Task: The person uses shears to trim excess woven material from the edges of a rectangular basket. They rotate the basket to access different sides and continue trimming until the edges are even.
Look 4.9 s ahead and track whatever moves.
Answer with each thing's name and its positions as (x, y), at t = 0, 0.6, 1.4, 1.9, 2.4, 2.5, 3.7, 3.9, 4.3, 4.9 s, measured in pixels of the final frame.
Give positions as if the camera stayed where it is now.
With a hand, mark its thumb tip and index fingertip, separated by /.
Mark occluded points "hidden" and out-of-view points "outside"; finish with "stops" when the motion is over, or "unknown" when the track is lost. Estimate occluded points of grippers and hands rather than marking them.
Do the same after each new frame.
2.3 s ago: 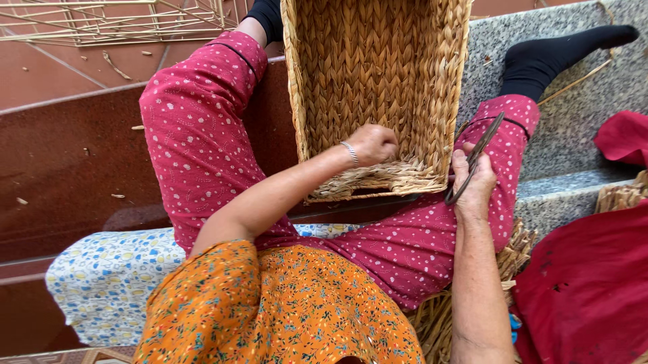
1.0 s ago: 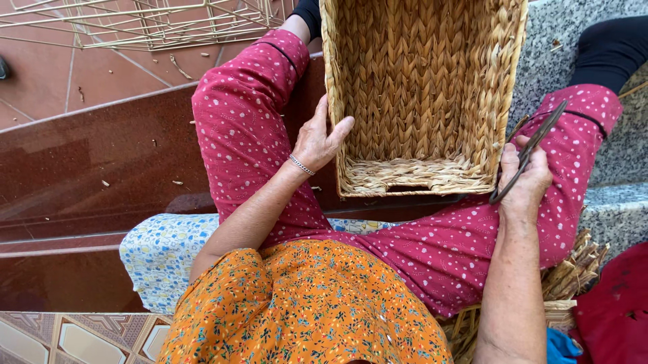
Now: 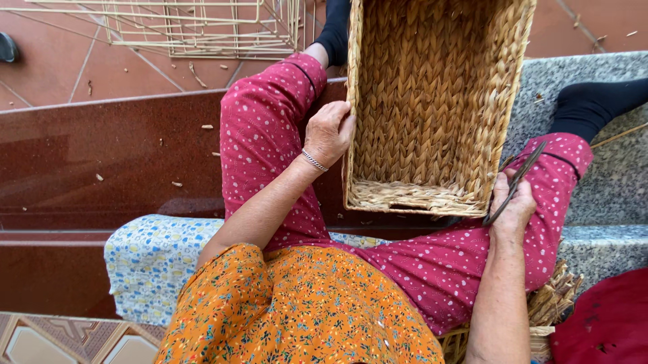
woven rectangular basket: (433, 106) (421, 99) (509, 58) (511, 92) (481, 147) (471, 164) (324, 127) (320, 124) (325, 129) (351, 135)
dark metal shears: (514, 184) (542, 130) (639, 180) (554, 231) outside outside (469, 179) (457, 175) (486, 177) (484, 182)
left hand: (352, 116)/(348, 106) (369, 65)/(340, 43) (365, 78)/(364, 34) (369, 109)/(381, 79) (356, 141)/(359, 112) (341, 138)/(356, 118) (195, 116)/(204, 100) (188, 113)/(199, 105) (181, 91)/(204, 93) (223, 107)/(239, 109)
right hand: (500, 175)/(505, 172) (524, 118)/(541, 109) (623, 172)/(624, 155) (552, 223)/(557, 207) outside outside (468, 164)/(464, 163) (457, 165)/(449, 161) (486, 172)/(476, 161) (483, 178)/(481, 170)

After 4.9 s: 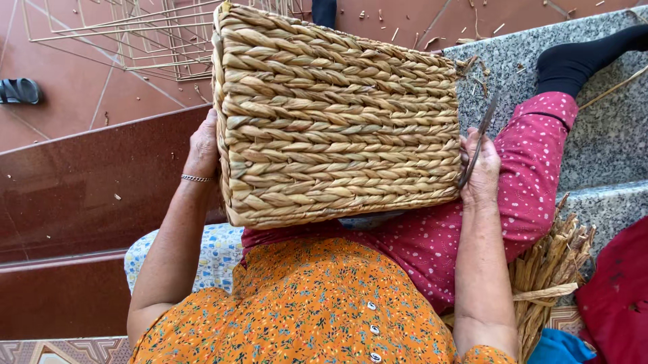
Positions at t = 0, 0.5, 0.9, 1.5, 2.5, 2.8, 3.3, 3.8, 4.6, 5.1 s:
woven rectangular basket: (336, 116) (318, 138) (319, 128) (320, 125) (355, 99) (359, 54) (355, 70) outside outside outside
dark metal shears: (479, 140) (480, 149) (485, 147) (487, 156) (540, 149) outside (506, 149) (485, 140) (429, 180) (418, 180)
left hand: (213, 110)/(230, 112) (192, 94)/(181, 71) (180, 100)/(199, 88) (184, 101)/(197, 88) (256, 73)/(261, 59) (262, 78)/(274, 60) (202, 63)/(230, 12) outside outside (432, 59)/(434, 58)
right hand: (476, 135)/(474, 129) (475, 143)/(472, 138) (480, 144)/(477, 137) (473, 153)/(486, 142) (526, 149)/(531, 132) (630, 148)/outside (502, 141)/(503, 129) (491, 127)/(484, 121) (419, 181)/(425, 163) (412, 179)/(417, 164)

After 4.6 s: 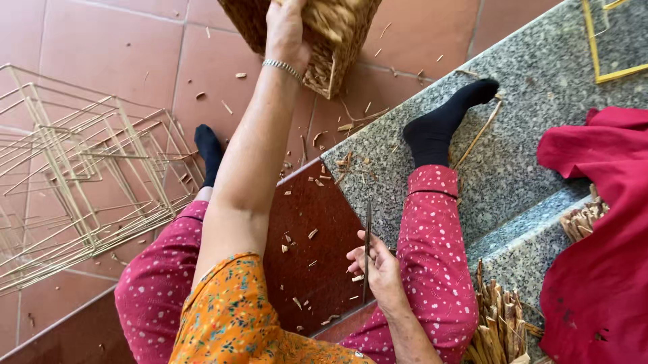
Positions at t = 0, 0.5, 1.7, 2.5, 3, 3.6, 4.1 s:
woven rectangular basket: (309, 30) (324, 70) stops
dark metal shears: (367, 251) (363, 254) (443, 352) (492, 322) (521, 328) (442, 321) (436, 311)
beige wire basket frames: (91, 177) (91, 177) (91, 177) (91, 177) (91, 177) (105, 299) hidden
tied bundle of dried straw: (498, 332) (498, 332) outside outside stops
left hand: outside (316, 167)/(322, 165) (231, 245)/(239, 240) (124, 218)/(128, 211) (207, 185)/(179, 183) (175, 191)/(171, 189) unknown
right hand: (357, 255)/(359, 238) (356, 255)/(357, 241) (432, 347)/(436, 340) (475, 318)/(486, 313) (500, 321)/(513, 309) (427, 323)/(438, 301) (424, 316)/(426, 293)

